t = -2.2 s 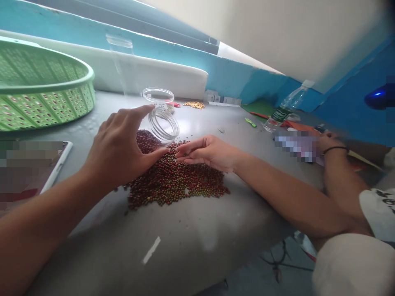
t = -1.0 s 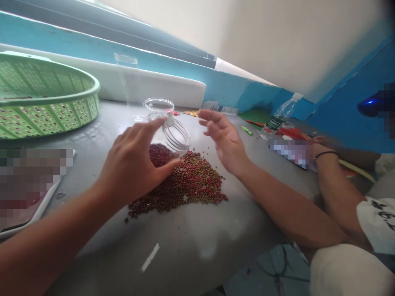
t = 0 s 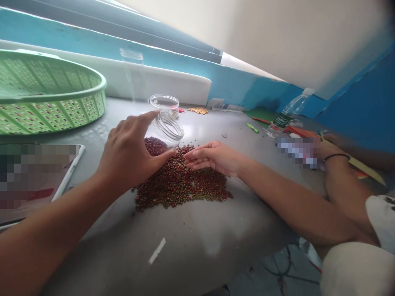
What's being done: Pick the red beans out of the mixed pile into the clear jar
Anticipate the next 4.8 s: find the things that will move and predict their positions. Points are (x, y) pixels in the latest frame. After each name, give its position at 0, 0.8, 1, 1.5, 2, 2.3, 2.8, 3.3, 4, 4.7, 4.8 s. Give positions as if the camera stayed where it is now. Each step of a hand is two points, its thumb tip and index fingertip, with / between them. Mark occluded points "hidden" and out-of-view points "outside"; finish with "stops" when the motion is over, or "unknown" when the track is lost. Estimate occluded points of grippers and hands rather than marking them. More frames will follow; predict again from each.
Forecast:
clear plastic jar with red beans: (162, 136) (169, 141) (176, 146) (184, 154) (157, 131) (159, 133) (162, 136) (164, 138) (164, 137) (169, 141) (171, 143)
left hand: (173, 149)/(158, 112) (176, 154)/(169, 119) (179, 161)/(178, 125) (188, 166)/(189, 129) (170, 142)/(149, 107) (173, 144)/(154, 109) (174, 147)/(156, 112) (175, 148)/(160, 114) (175, 149)/(161, 114) (176, 154)/(171, 117) (177, 155)/(172, 117)
right hand: (191, 155)/(186, 157) (194, 146)/(195, 143) (196, 140)/(196, 137) (194, 146)/(190, 143) (187, 181)/(179, 175) (183, 179)/(173, 181) (189, 154)/(185, 157) (188, 160)/(183, 157) (195, 160)/(181, 151) (193, 153)/(187, 147) (194, 148)/(189, 141)

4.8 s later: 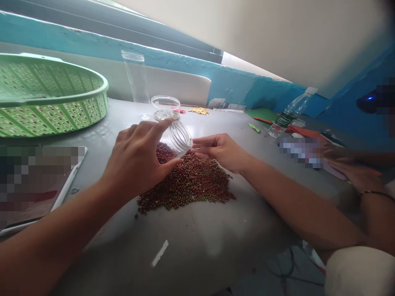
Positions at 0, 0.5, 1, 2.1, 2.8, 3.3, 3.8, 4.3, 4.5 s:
clear plastic jar with red beans: (173, 145) (181, 146) (171, 139) (182, 150) (157, 129) (164, 134) (166, 137) stops
left hand: (178, 157)/(174, 119) (188, 161)/(181, 121) (181, 152)/(166, 115) (186, 161)/(184, 125) (171, 142)/(149, 104) (175, 146)/(158, 110) (176, 148)/(159, 112) (176, 148)/(160, 114) (177, 149)/(160, 115)
right hand: (196, 149)/(191, 142) (205, 133)/(193, 121) (200, 182)/(192, 184) (222, 119)/(207, 123) (192, 174)/(188, 163) (188, 164)/(184, 164) (191, 159)/(184, 158) (192, 168)/(182, 161) (191, 165)/(182, 160)

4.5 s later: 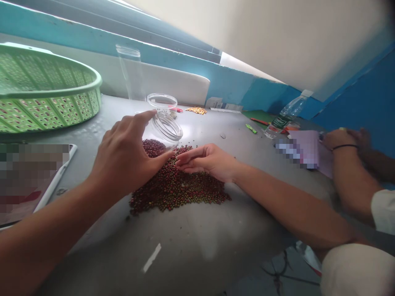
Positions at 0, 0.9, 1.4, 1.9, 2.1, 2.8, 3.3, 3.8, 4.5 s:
clear plastic jar with red beans: (162, 136) (171, 146) (173, 147) (177, 151) (170, 144) (160, 134) (162, 136) (162, 137) (164, 138)
left hand: (172, 148)/(156, 113) (177, 160)/(173, 121) (178, 161)/(172, 122) (181, 165)/(178, 125) (178, 156)/(167, 115) (171, 146)/(153, 105) (172, 149)/(158, 110) (173, 150)/(158, 111) (172, 151)/(159, 114)
right hand: (187, 165)/(178, 160) (201, 151)/(187, 138) (195, 150)/(188, 136) (199, 135)/(192, 112) (202, 133)/(193, 118) (181, 162)/(175, 161) (191, 161)/(179, 155) (192, 170)/(176, 155) (185, 163)/(179, 153)

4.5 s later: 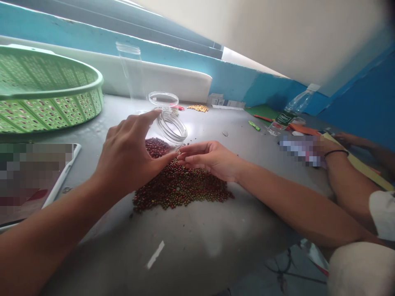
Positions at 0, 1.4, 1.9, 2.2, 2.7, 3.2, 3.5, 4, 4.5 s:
clear plastic jar with red beans: (165, 136) hidden hidden hidden hidden (158, 137) (159, 140) (166, 146) (170, 149)
right hand: (187, 161)/(181, 151) (190, 161)/(178, 158) (186, 162)/(181, 156) (187, 161)/(181, 155) (193, 162)/(183, 153) (195, 163)/(180, 153) (198, 153)/(187, 140) (201, 149)/(193, 133) (201, 147)/(194, 127)

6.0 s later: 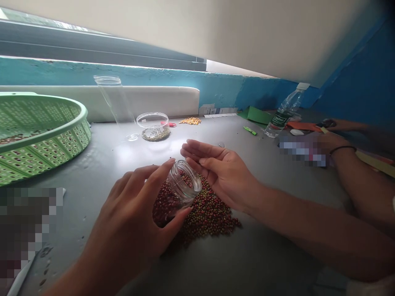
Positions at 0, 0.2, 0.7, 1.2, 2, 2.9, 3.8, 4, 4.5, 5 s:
clear plastic jar with red beans: (176, 192) (176, 192) (175, 188) (147, 172) (142, 169) (147, 171) (169, 185) (150, 172) (152, 173) (153, 174)
left hand: (180, 203)/(173, 162) (181, 203)/(173, 161) (183, 201)/(172, 160) (160, 183)/(134, 143) (163, 185)/(128, 141) (164, 187)/(135, 146) (176, 199)/(167, 158) (167, 187)/(138, 145) (167, 187)/(144, 148) (167, 187)/(143, 148)
right hand: (196, 159)/(188, 142) (193, 162)/(179, 141) (197, 177)/(165, 150) (200, 166)/(185, 147) (183, 195)/(167, 188) (186, 189)/(179, 187) (187, 175)/(186, 163) (188, 199)/(184, 187) (188, 201)/(180, 205) (187, 182)/(179, 184)

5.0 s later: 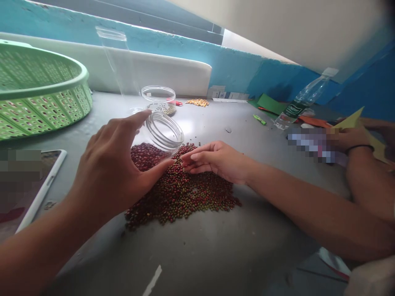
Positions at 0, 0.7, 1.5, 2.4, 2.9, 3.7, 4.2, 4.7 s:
clear plastic jar with red beans: (157, 143) (157, 144) (171, 155) (181, 158) (180, 162) (158, 144) stops
left hand: (170, 159)/(148, 112) (170, 158)/(149, 113) (175, 169)/(172, 125) (186, 173)/(178, 124) (186, 175)/(180, 128) (172, 161)/(147, 112) stops
right hand: (190, 158)/(183, 159) (190, 164)/(182, 156) (201, 141)/(194, 129) (205, 135)/(182, 100) (205, 151)/(169, 112) (209, 195)/(199, 184) (197, 178)/(190, 182) (190, 159)/(186, 162)

